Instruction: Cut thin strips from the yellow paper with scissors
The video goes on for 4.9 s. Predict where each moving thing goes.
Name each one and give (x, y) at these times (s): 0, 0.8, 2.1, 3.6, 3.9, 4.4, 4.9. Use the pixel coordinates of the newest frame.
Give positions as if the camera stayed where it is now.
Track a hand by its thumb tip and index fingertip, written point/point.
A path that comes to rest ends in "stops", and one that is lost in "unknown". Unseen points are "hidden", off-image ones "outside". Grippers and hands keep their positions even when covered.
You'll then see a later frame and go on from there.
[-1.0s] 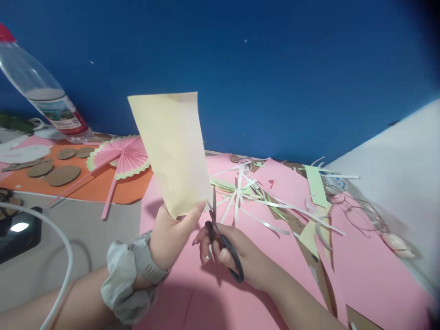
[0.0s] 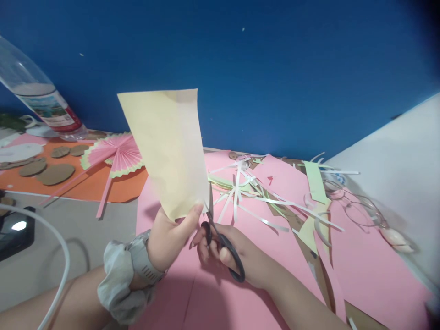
yellow paper sheet: (172, 149) (169, 149) (168, 152) (164, 153) stops
left hand: (205, 201)/(194, 224) (202, 203)/(192, 226) (201, 202)/(202, 206) (198, 199)/(191, 223) (202, 199)/(190, 226) (198, 200)/(191, 221) (197, 199)/(191, 222)
right hand: (222, 251)/(195, 250) (216, 251)/(198, 247) (222, 253)/(204, 252) (210, 244)/(204, 252) (206, 242)/(206, 250) (202, 239)/(207, 251) (201, 237)/(207, 252)

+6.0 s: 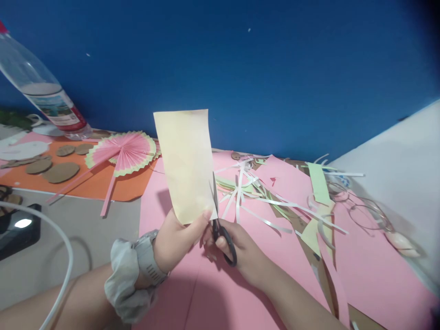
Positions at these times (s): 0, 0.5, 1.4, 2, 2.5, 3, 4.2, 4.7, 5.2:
yellow paper sheet: (186, 163) (186, 164) (182, 165) (185, 172) (187, 172) (188, 178) (185, 177) stops
left hand: (211, 206)/(208, 236) (212, 208)/(209, 236) (213, 207)/(207, 234) (194, 183)/(200, 182) (197, 188)/(204, 200) (183, 180)/(195, 189) (177, 183)/(190, 184) stops
right hand: (215, 235)/(213, 244) (215, 235)/(212, 244) (211, 232)/(212, 245) (211, 230)/(215, 243) (213, 230)/(209, 244) (213, 232)/(210, 244) (209, 232)/(210, 243) stops

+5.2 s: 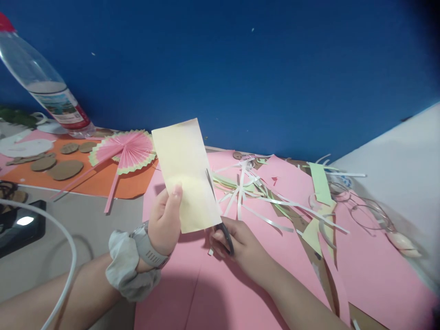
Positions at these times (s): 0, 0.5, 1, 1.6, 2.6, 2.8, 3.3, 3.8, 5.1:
yellow paper sheet: (186, 174) (187, 174) (192, 173) (202, 183) (209, 191) (210, 191) (209, 192) (208, 192) (205, 190)
black-handled scissors: (219, 213) (219, 212) (220, 212) (225, 210) (229, 210) (230, 211) (230, 209) (229, 208) (227, 206)
left hand: (179, 183)/(190, 182) (179, 182)/(193, 182) (188, 181)/(189, 173) (197, 189)/(201, 181) (204, 196)/(209, 189) (205, 195)/(210, 189) (205, 196)/(209, 188) (205, 196)/(208, 189) (207, 195)/(209, 197)
right hand: (210, 228)/(219, 245) (210, 228)/(219, 243) (213, 227)/(213, 241) (223, 225)/(217, 242) (229, 220)/(232, 257) (224, 222)/(233, 258) (233, 222)/(211, 245) (229, 223)/(204, 237) (223, 219)/(217, 234)

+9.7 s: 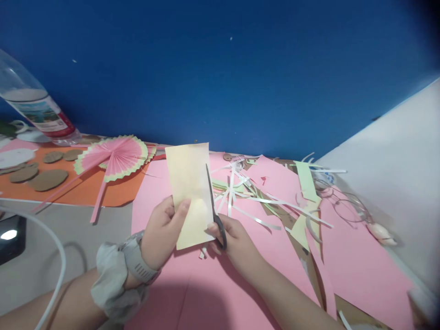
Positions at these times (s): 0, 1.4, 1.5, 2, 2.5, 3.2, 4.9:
yellow paper sheet: (190, 192) (188, 193) (189, 194) (192, 197) (205, 215) (209, 223) (208, 223)
black-handled scissors: (213, 206) (212, 206) (212, 207) (214, 210) (226, 205) hidden (232, 205)
left hand: (193, 198)/(197, 203) (191, 194)/(196, 195) (191, 193)/(196, 196) (197, 197)/(198, 200) (209, 209)/(207, 219) (210, 220)/(210, 228) (212, 216)/(209, 225)
right hand: (204, 224)/(208, 236) (202, 226)/(208, 237) (202, 226)/(208, 237) (207, 221)/(204, 236) (216, 215)/(200, 218) unknown

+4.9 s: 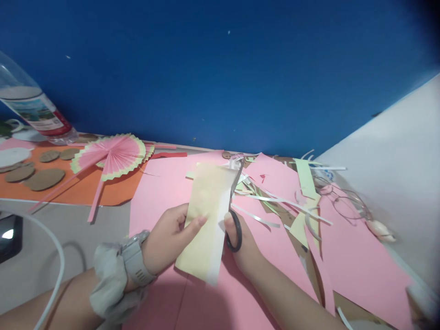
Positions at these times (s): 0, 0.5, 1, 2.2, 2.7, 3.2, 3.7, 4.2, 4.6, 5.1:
left hand: (210, 214)/(208, 224) (211, 215)/(209, 224) (212, 215)/(211, 224) (203, 210)/(205, 232) (203, 210)/(204, 233) (203, 211)/(206, 233) (202, 211)/(202, 234) stops

